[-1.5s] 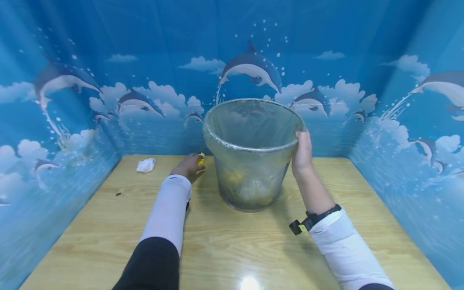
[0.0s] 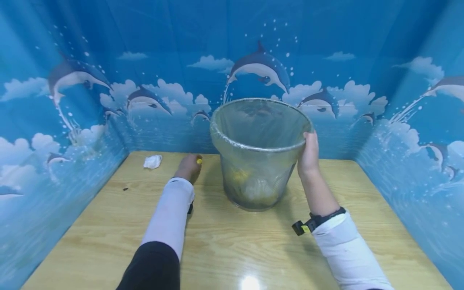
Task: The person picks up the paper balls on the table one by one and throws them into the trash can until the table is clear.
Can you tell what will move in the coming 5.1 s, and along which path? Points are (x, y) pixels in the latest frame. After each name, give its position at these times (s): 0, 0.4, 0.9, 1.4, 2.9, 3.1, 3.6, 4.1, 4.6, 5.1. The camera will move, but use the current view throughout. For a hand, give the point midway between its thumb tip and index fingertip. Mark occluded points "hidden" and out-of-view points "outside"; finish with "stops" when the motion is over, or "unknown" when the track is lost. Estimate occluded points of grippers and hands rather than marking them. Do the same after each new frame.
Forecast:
yellow crumpled paper ball: (199, 160) (195, 149) (193, 126) (195, 104) (242, 115) (243, 116) (250, 180) stops
left hand: (199, 161) (196, 148) (197, 123) (201, 100) (248, 115) (249, 115) (241, 105) (214, 91) (177, 105) (163, 129)

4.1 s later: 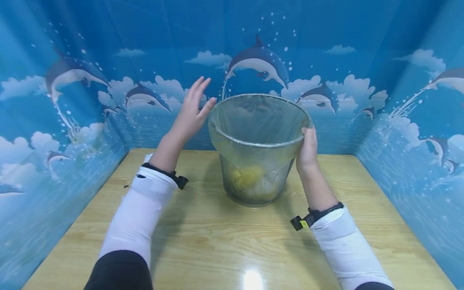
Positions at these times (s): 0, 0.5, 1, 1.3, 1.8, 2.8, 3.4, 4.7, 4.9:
white crumpled paper ball: (149, 158) (149, 158) (149, 158) (152, 158) (156, 157) (171, 160) (178, 159) (176, 152) (174, 144)
left hand: (211, 88) (175, 103) (162, 126) (158, 143) (158, 162) (170, 162) (179, 160) (175, 154) (173, 144)

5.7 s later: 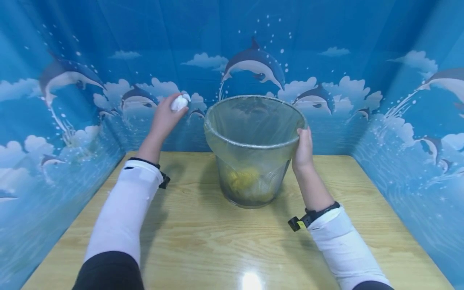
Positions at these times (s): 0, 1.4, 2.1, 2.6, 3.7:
white crumpled paper ball: (180, 102) (239, 109) (239, 113) hidden hidden
left hand: (183, 99) (244, 108) (245, 112) (243, 109) (235, 101)
right hand: (297, 123) (298, 123) (297, 124) (297, 123) (309, 117)

